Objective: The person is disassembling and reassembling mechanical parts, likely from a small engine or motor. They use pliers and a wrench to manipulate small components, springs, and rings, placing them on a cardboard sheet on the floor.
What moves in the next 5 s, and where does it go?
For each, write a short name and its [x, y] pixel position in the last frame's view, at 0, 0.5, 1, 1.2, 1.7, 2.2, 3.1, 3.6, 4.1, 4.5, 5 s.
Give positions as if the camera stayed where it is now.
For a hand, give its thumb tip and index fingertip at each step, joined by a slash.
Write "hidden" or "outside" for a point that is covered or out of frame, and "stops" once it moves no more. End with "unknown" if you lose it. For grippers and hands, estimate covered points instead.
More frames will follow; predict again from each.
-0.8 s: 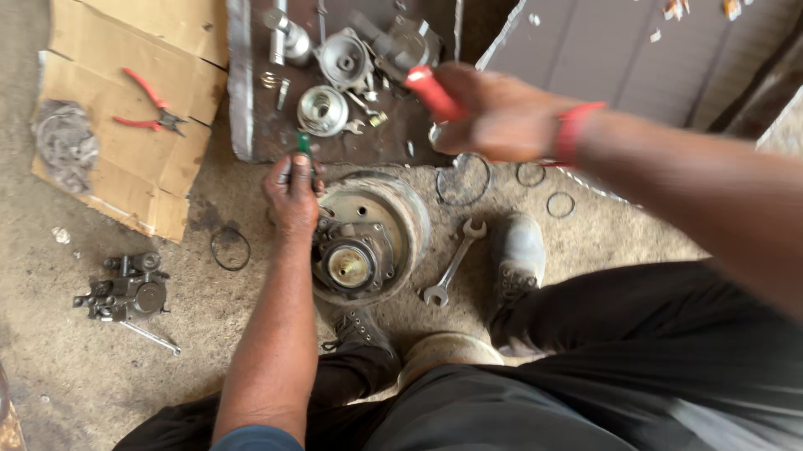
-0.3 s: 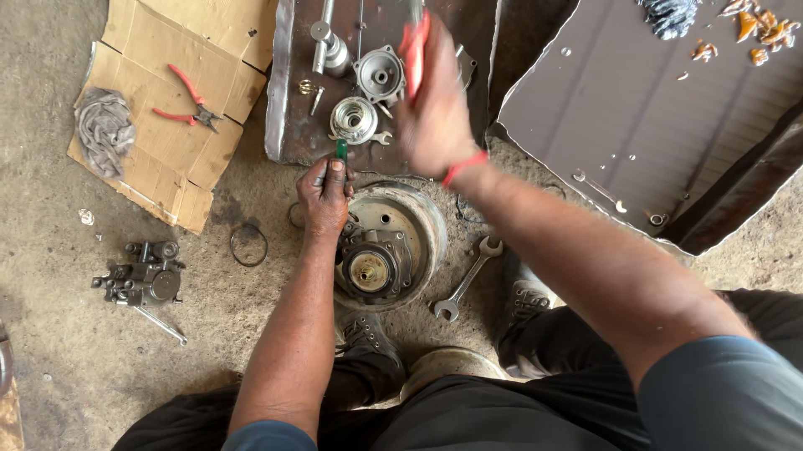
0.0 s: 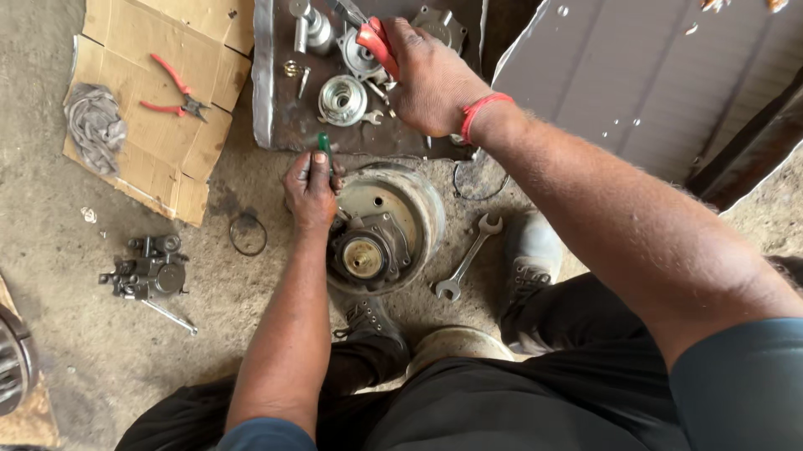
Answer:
large red-handled pliers: [368, 34] [350, 45] [361, 131] [359, 135] [374, 37] [367, 99] [379, 161] [379, 290] [359, 273] [327, 323] [249, 414]
green-handled screwdriver: [322, 147] [325, 147] [334, 148] [331, 149] [325, 149] [317, 167] [379, 194] [370, 212] stops
dark cylindrical metal part with silver end: hidden hidden hidden hidden hidden hidden hidden hidden [258, 213] [218, 232] [349, 199]
left hand: [322, 154]/[335, 156] [320, 154]/[335, 154] [326, 157]/[337, 161] [323, 158]/[336, 164] [320, 163]/[330, 164] [307, 165]/[322, 170] [371, 181]/[388, 161] [337, 216]/[323, 170] [261, 246]/[252, 186] [239, 255]/[206, 203] [323, 216]/[315, 168]
right hand: [399, 96]/[384, 42] [388, 94]/[368, 61] [392, 169]/[372, 129] [376, 179]/[358, 126] [368, 83]/[367, 68] [397, 147]/[379, 101] [423, 123]/[397, 80] [444, 193]/[423, 129] [393, 200]/[401, 156] [391, 207]/[355, 144] [382, 145]/[363, 161]

